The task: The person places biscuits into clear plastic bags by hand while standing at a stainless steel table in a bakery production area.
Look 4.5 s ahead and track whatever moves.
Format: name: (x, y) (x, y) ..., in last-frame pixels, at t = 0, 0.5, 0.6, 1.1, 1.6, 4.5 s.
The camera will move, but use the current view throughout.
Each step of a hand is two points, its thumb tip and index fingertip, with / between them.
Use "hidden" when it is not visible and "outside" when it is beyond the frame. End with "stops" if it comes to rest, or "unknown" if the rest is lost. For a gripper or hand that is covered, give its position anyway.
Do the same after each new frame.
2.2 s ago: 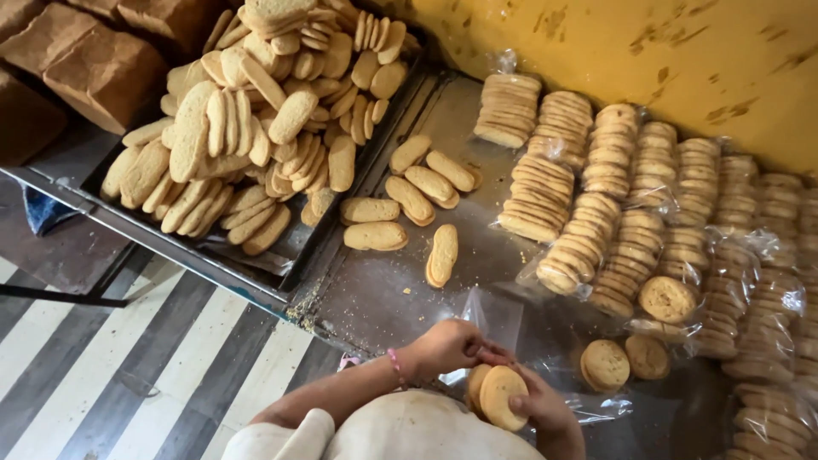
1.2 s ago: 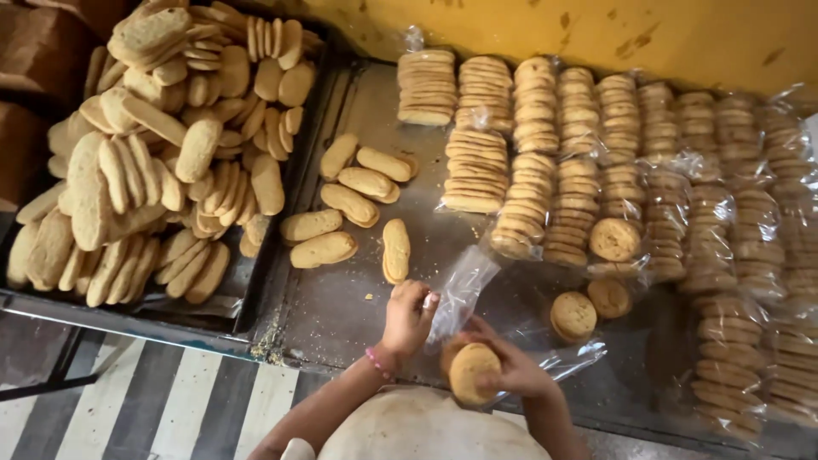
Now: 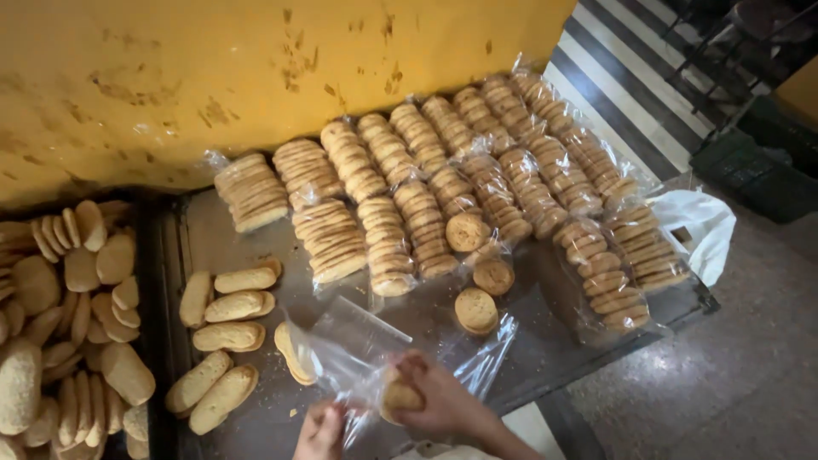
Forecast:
stack of round biscuits: (400, 395) (399, 435) (400, 429) (410, 396) (432, 355) hidden
clear plastic bag: (343, 371) (359, 367) (366, 368) (391, 339) (401, 358) (416, 346)
left hand: (333, 409)/(354, 402) (363, 415)/(377, 411) (371, 421)/(377, 415) (394, 412)/(388, 400) (395, 392)/(391, 380) (457, 423)/(462, 410)
right hand: (403, 416)/(397, 365) (406, 457)/(382, 408) (404, 445)/(380, 389) (414, 396)/(400, 361) (455, 336)/(424, 338) unknown

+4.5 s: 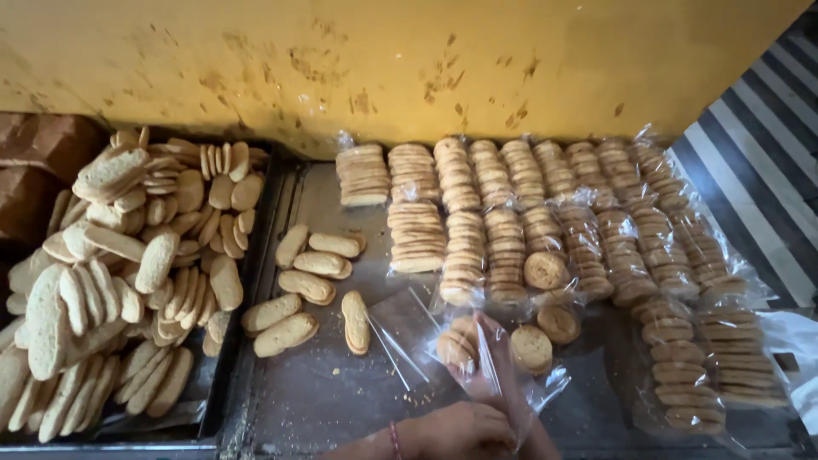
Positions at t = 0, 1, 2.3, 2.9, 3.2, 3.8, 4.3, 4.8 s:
stack of round biscuits: hidden (459, 405) (382, 440) (379, 445) (384, 447) (390, 438) (409, 436) (439, 440)
clear plastic bag: (486, 364) (469, 402) (430, 438) (426, 441) (435, 442) (439, 422) (428, 421) (444, 434)
short stack of round biscuits: (529, 349) (529, 349) (531, 353) (564, 338) (533, 356) (567, 384) (486, 432) (496, 429)
short stack of round biscuits: (557, 322) (557, 322) (557, 322) (570, 340) (551, 333) (540, 347) (451, 398) (440, 405)
left hand: (500, 455)/(509, 446) (432, 363)/(436, 371) (367, 407)/(397, 421) (364, 412)/(394, 425) (368, 415)/(398, 427) (368, 408)/(400, 414) (386, 404)/(420, 403) (405, 422)/(412, 428)

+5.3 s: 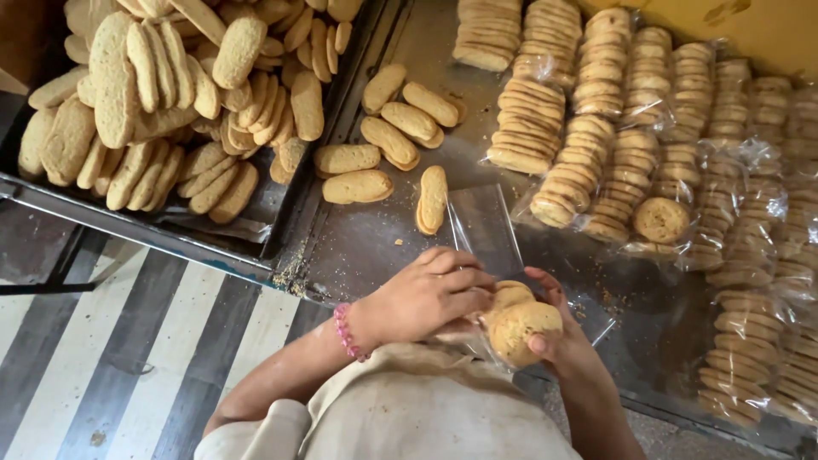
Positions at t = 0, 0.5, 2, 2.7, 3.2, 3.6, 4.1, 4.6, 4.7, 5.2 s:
clear plastic bag: (483, 330) (482, 318) (472, 333) (493, 332) (485, 343) (480, 334) (476, 311) (447, 283) (445, 282) (405, 301)
short stack of round biscuits: (524, 331) (492, 330) hidden hidden hidden hidden hidden hidden hidden (422, 305)
short stack of round biscuits: (507, 302) (482, 303) hidden hidden hidden hidden hidden hidden hidden (383, 315)
round biscuit: (661, 220) (661, 220) (661, 220) (678, 204) (598, 305) (494, 321) (478, 309) (462, 303) (458, 302) (443, 296)
left hand: (472, 344)/(495, 309) (453, 337)/(463, 325) (453, 355)/(459, 339) (447, 387)/(441, 374) (457, 388)/(449, 369) (461, 391)/(456, 384) (439, 355)/(434, 342) (456, 268)/(446, 253) (451, 267)/(442, 251) (316, 281)/(354, 263)
right hand: (535, 341)/(529, 272) (485, 346)/(501, 288) (510, 356)/(505, 331) (655, 211)/(684, 206) (615, 318)/(643, 299) (507, 370)/(492, 349) (533, 328)/(525, 306) (457, 300)/(449, 260) (445, 279)/(446, 263) (481, 254)/(464, 269)

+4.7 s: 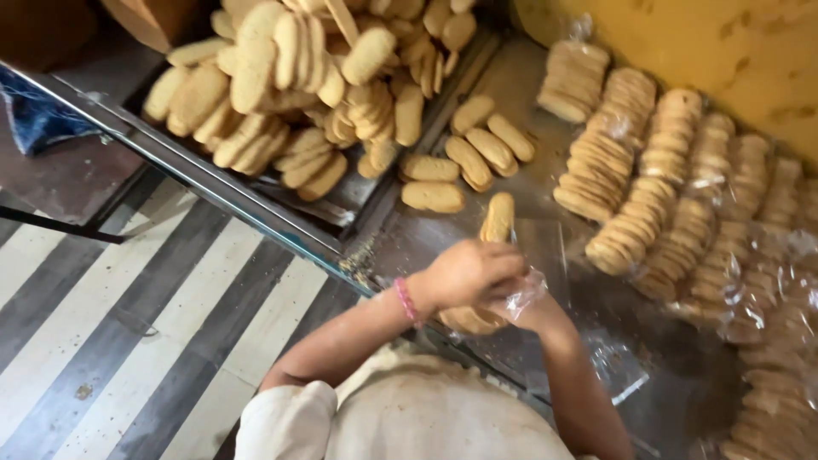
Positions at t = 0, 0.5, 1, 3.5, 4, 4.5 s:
stack of round biscuits: hidden (404, 311) (450, 278) hidden hidden hidden
clear plastic bag: (489, 308) (454, 314) (479, 278) outside outside outside
round biscuit: (502, 320) (477, 314) hidden hidden hidden hidden
left hand: (512, 288)/(508, 272) (372, 279)/(403, 274) (425, 333)/(428, 285) outside outside outside
right hand: (479, 310)/(483, 296) (541, 283)/(519, 295) (542, 259)/(511, 254) unknown

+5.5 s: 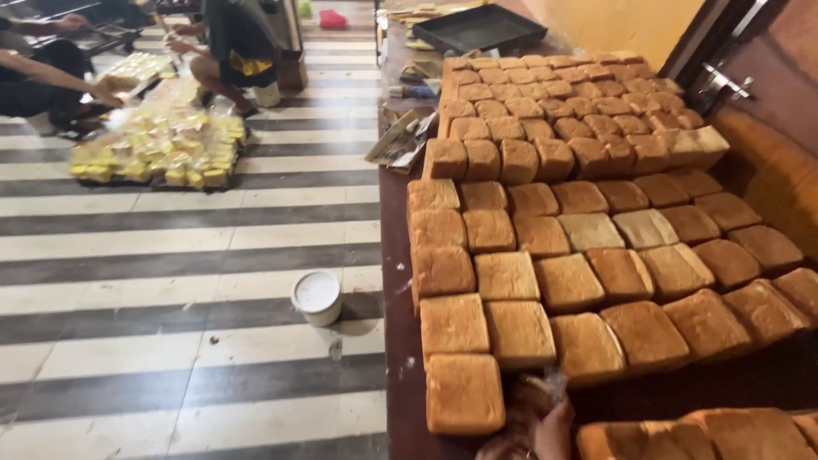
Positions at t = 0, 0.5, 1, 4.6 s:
clear plastic bag: (530, 409) (524, 445) outside hidden

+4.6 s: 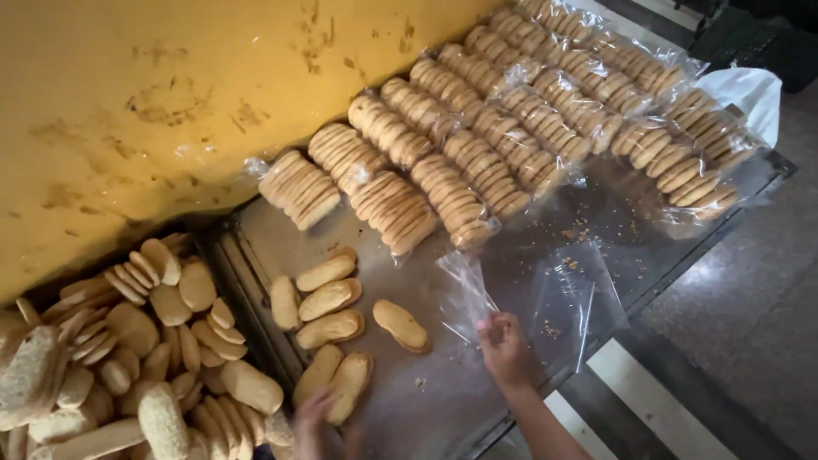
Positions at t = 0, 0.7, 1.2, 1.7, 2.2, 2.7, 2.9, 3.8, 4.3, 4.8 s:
clear plastic bag: (468, 291) (402, 399) (429, 360) (356, 419) (378, 383) (410, 373) (441, 379) outside outside (281, 414)
pair of oval biscuits: (401, 326) (401, 326) (401, 326) (401, 326) (401, 326) (401, 326) (401, 326) (374, 331) (382, 388) (403, 397)
pair of oval biscuits: (348, 387) (348, 387) (348, 387) (348, 387) (348, 387) (348, 387) (348, 387) (348, 387) (386, 394) (397, 412)
left hand: (357, 416)/(332, 397) (407, 418)/(357, 402) unknown
right hand: (482, 324)/(491, 322) (479, 420)/(468, 411) (489, 343)/(476, 330) (434, 407)/(427, 390) (435, 387)/(436, 379) (448, 345)/(445, 337) (469, 343)/(454, 336) (402, 336)/(384, 304) (419, 395)/(381, 360) (421, 421)/(383, 382)

